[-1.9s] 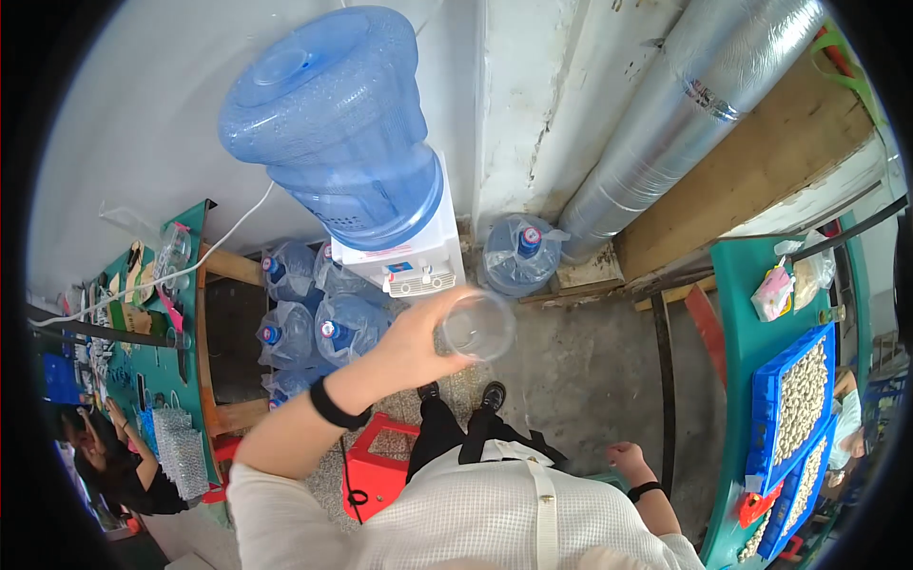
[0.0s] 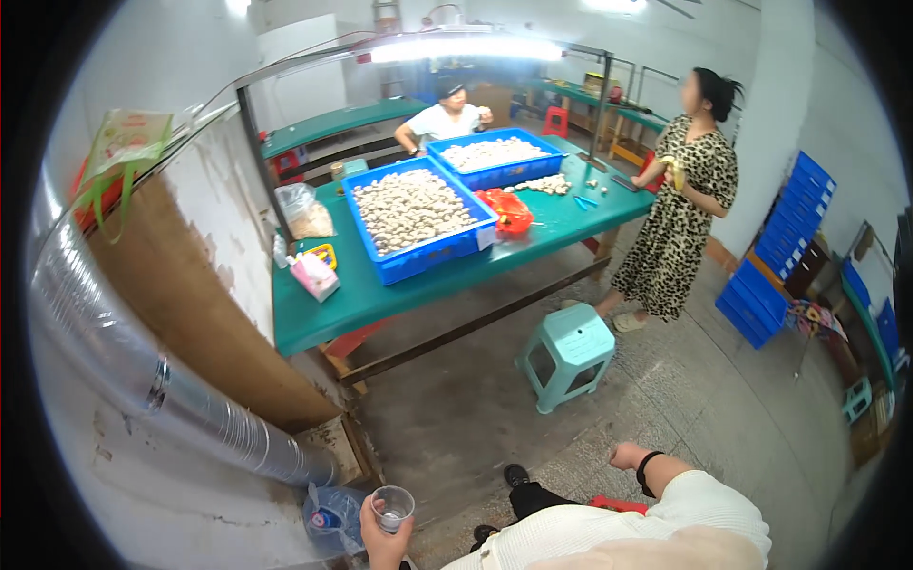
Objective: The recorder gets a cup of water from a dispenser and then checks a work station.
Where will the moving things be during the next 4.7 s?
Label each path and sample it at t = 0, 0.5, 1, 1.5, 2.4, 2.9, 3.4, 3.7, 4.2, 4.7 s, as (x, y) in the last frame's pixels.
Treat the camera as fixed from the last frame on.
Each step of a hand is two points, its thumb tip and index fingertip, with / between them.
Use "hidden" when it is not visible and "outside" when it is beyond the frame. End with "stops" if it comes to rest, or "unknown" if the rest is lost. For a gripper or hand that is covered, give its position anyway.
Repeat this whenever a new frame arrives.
clear plastic cup: (391, 509) (393, 489) outside outside outside stops
left hand: (411, 522)/(375, 497) (410, 496)/(377, 488) outside outside outside stops
right hand: (610, 463)/(611, 462) (598, 411)/(599, 411) (408, 480)/(412, 474) outside outside stops

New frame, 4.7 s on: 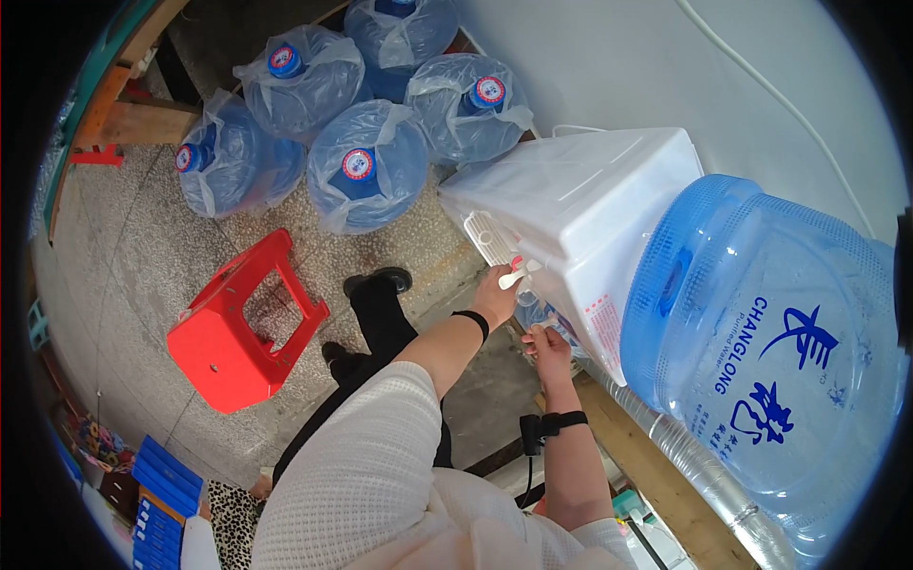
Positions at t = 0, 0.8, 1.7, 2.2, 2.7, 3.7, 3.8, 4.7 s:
clear plastic cup: (526, 301) (500, 257) (502, 255) (503, 256) (503, 255) (503, 256) (503, 256) (486, 278)
left hand: (513, 298)/(519, 274) (484, 270)/(494, 239) (487, 267)/(498, 237) (484, 266)/(497, 237) (487, 263)/(498, 236) (485, 265)/(499, 236) (485, 264)/(499, 235) (473, 283)/(490, 259)
right hand: (535, 326)/(527, 332) (497, 285)/(486, 292) (499, 291)/(494, 296) (499, 292)/(494, 296) unknown

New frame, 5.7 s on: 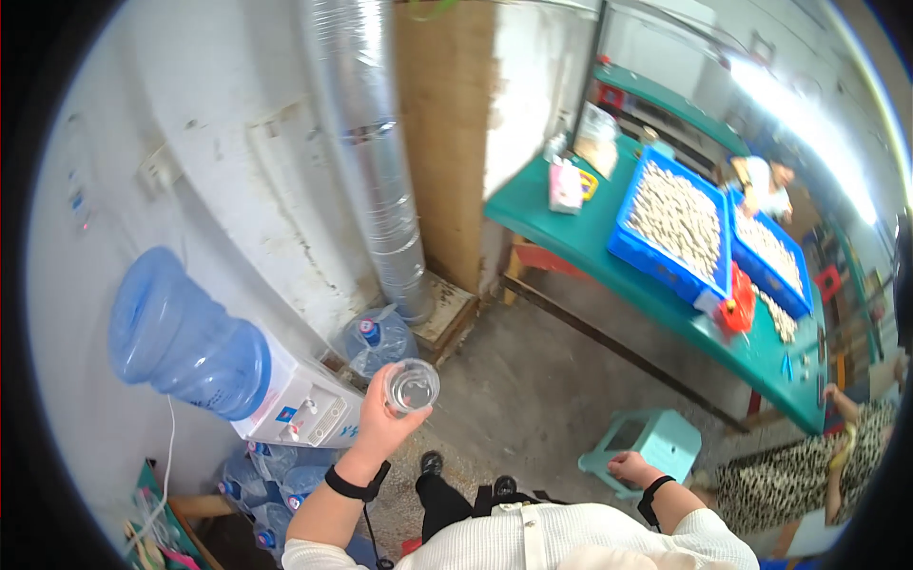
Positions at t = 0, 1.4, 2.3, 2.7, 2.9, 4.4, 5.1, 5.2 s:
clear plastic cup: (411, 388) (647, 414) (787, 506) (820, 519) (826, 507) hidden hidden hidden
left hand: (428, 410)/(399, 364) (637, 450)/(653, 385) (777, 532)/(808, 471) (803, 526)/(822, 498) (811, 510)/(827, 487) unknown
right hand: (609, 466)/(611, 466) (634, 545)/(633, 545) (637, 543)/(635, 544) outside outside outside outside outside

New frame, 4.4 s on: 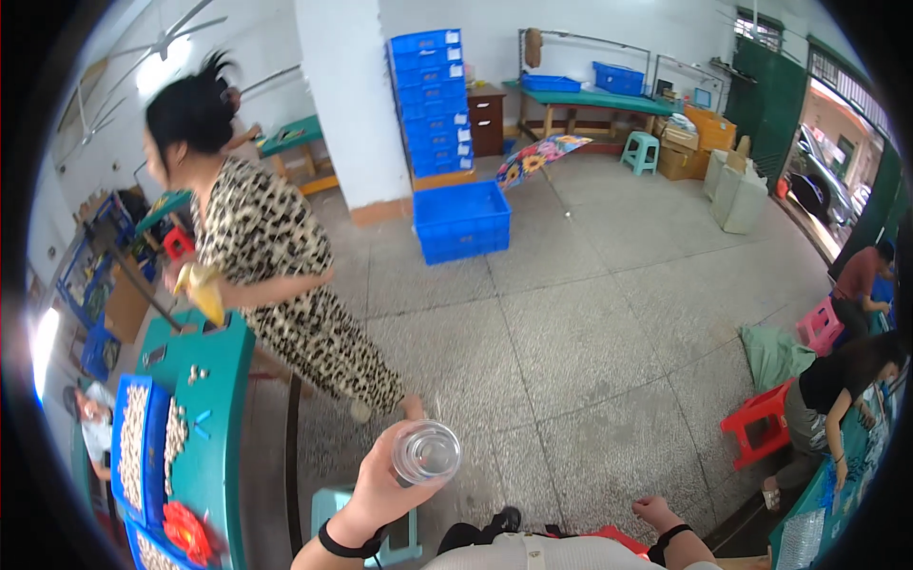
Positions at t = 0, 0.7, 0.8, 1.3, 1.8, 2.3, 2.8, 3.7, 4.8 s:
clear plastic cup: (425, 455) (461, 201) (454, 189) (369, 168) (288, 174) (228, 191) (183, 203) (162, 177) (145, 189)
left hand: (444, 479)/(421, 426) (470, 214)/(459, 190) (461, 199)/(452, 179) (381, 170)/(366, 165) (296, 174)/(283, 173) (235, 188)/(224, 191) (188, 201)/(180, 205) (163, 178)/(162, 177) (146, 191)/(145, 188)
right hand: (633, 508)/(635, 508) (616, 394)/(616, 399) (609, 374)/(611, 378) (538, 227)/(543, 231) (412, 196)/(416, 198) (363, 207)/(366, 207) (256, 209)/(259, 210) (235, 205)/(237, 206) (199, 207)/(201, 208)

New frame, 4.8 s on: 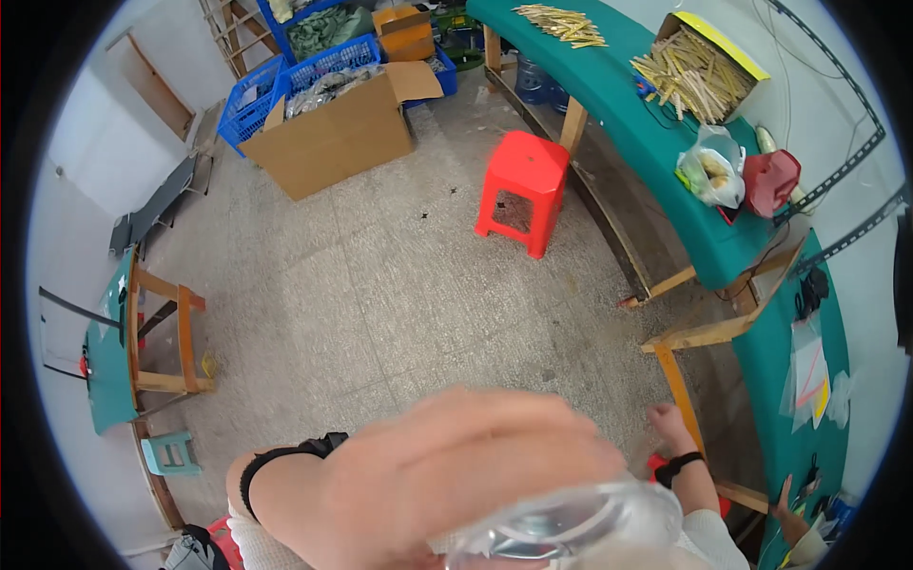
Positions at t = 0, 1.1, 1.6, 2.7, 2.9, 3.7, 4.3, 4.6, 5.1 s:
clear plastic cup: (564, 530) (591, 151) (648, 125) (713, 75) (742, 88) (767, 159) (764, 172) (766, 170) (763, 164)
left hand: (531, 553)/(598, 474) (577, 182)/(597, 152) (637, 154)/(643, 117) (583, 94)/(583, 74) (555, 98)/(550, 82) (598, 83)/(585, 72) (620, 79)/(608, 67) stops
right hand: (652, 417)/(652, 419) (581, 168)/(603, 113) (647, 141)/(652, 101) (712, 87)/(716, 73) (744, 97)/(748, 88) (765, 160)/(773, 163) (762, 174)/(770, 176) (762, 171)/(771, 173) (758, 164)/(770, 169)

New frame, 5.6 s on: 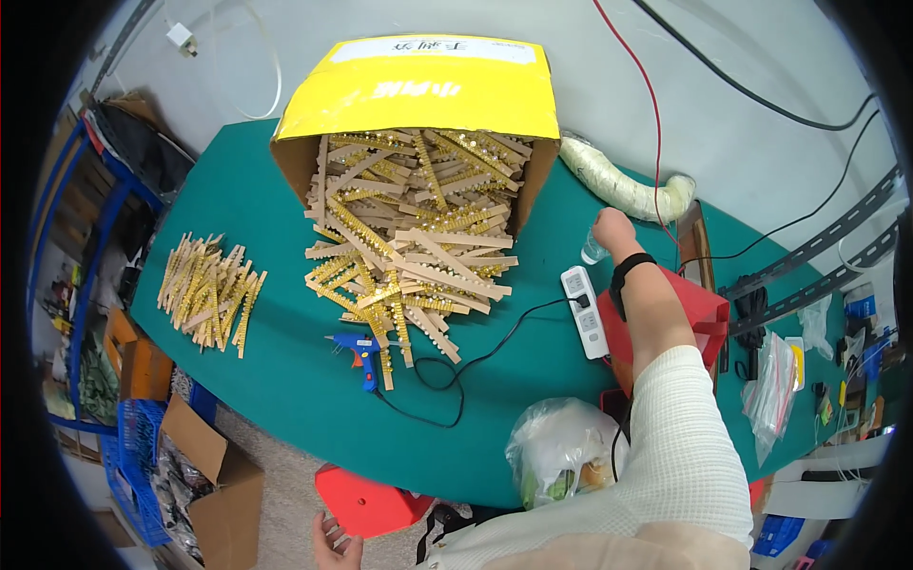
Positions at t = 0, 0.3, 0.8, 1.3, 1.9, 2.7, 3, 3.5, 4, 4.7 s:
left hand: (356, 541)/(322, 516) (368, 564)/(334, 544) outside outside outside outside outside outside outside outside
right hand: (598, 229)/(597, 224) (557, 241)/(565, 242) (330, 548)/(329, 541) (385, 564)/(385, 558) (329, 489)/(336, 485) (443, 540)/(450, 533) (423, 542)/(428, 541) (288, 520)/(289, 515) outside outside

